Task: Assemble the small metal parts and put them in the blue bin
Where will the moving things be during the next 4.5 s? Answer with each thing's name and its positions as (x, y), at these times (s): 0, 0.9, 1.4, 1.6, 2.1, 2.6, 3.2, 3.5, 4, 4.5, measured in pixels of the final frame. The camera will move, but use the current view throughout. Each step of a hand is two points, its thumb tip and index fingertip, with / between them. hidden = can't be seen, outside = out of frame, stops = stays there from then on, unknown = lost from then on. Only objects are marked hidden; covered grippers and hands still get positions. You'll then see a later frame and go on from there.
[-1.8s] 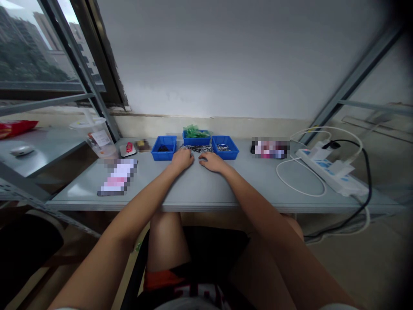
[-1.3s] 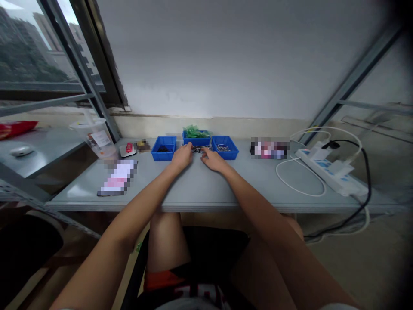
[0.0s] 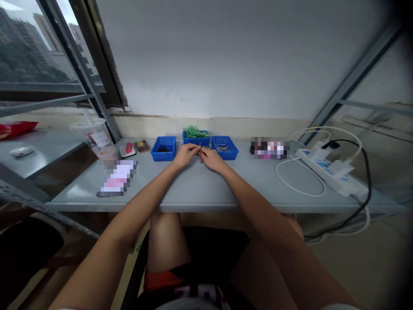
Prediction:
left hand: (200, 148)/(201, 151) (200, 154)/(199, 155) (200, 154)/(200, 154) (200, 153)/(200, 154) (198, 154)/(198, 154) (197, 150)/(197, 151) (195, 146)/(197, 148) (197, 153)/(199, 155) (195, 145)/(197, 146) (194, 160)/(195, 162)
right hand: (200, 152)/(196, 156) (201, 152)/(198, 155) (201, 152)/(200, 157) (201, 154)/(199, 159) (201, 150)/(199, 150) (204, 148)/(202, 152) (202, 153)/(200, 156) (205, 147)/(202, 148) (204, 149)/(201, 152) (205, 160)/(202, 164)

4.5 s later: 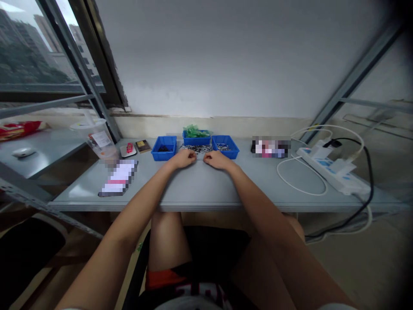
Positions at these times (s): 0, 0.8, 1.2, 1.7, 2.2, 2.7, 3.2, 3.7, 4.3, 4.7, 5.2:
small silver metal part: (201, 148) (203, 148) (223, 142) hidden hidden hidden hidden hidden hidden hidden hidden
left hand: (195, 159)/(195, 161) (195, 159)/(197, 156) (196, 159)/(197, 157) (192, 157)/(194, 157) (191, 157)/(195, 156) (190, 156)/(190, 155) (187, 155)/(190, 152) (189, 155)/(187, 156) (192, 153)/(197, 150) (197, 153)/(200, 151) (197, 150)/(198, 155)
right hand: (205, 160)/(203, 163) (206, 150)/(203, 151) (224, 142)/(220, 141) (218, 144)/(215, 143) (211, 143)/(208, 141) (204, 146)/(204, 147) (199, 153)/(198, 155) (201, 154)/(199, 156) (202, 153)/(199, 153) (203, 153)/(200, 154) (206, 149)/(204, 151)

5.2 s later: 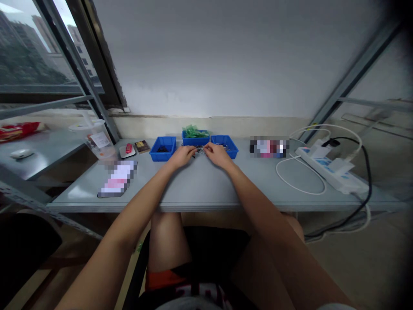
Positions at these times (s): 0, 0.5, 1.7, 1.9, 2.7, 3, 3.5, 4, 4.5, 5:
left hand: (196, 150)/(197, 155) (197, 147)/(199, 147) (200, 152)/(201, 153) (200, 152)/(200, 152) (196, 152)/(198, 149) (196, 147)/(197, 145) (199, 151)/(200, 151) (198, 150)/(199, 151) stops
right hand: (205, 149)/(203, 151) (202, 152)/(200, 156) (199, 154)/(199, 155) (199, 153)/(200, 155) (204, 146)/(203, 151) (203, 152)/(203, 156) (201, 155)/(201, 159) (200, 156)/(198, 159) (202, 151)/(200, 153) (204, 148)/(202, 151)

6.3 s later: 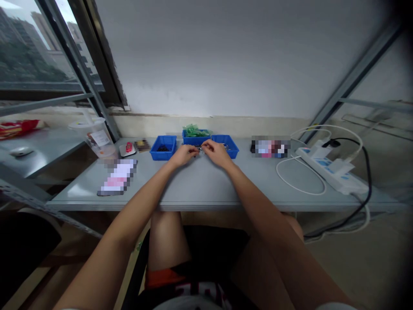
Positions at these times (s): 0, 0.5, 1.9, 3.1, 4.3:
right hand: (203, 147)/(201, 148) (204, 154)/(202, 155) (228, 140)/(221, 134) (203, 155)/(199, 155) (202, 153)/(202, 154)

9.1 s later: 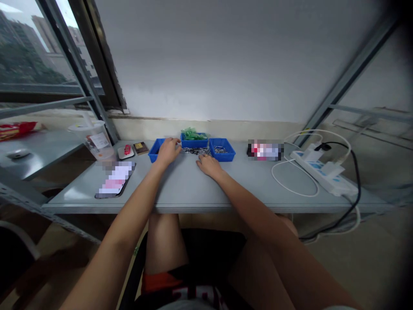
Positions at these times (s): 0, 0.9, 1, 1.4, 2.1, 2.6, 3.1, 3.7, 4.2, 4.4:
left hand: (180, 146)/(181, 143) (193, 162)/(194, 159) (193, 161)/(194, 160) (193, 162)/(194, 160) (191, 158)/(193, 160) (194, 154)/(194, 156) (196, 153)/(197, 154) (196, 155)/(196, 155) (197, 152)/(198, 153) (199, 152)/(199, 152)
right hand: (198, 161)/(199, 160) (196, 160)/(196, 159) (197, 160)/(197, 159) (199, 160)/(201, 161) (199, 158)/(197, 159) (201, 158)/(199, 160) (198, 156)/(196, 158) (200, 155)/(197, 158) stops

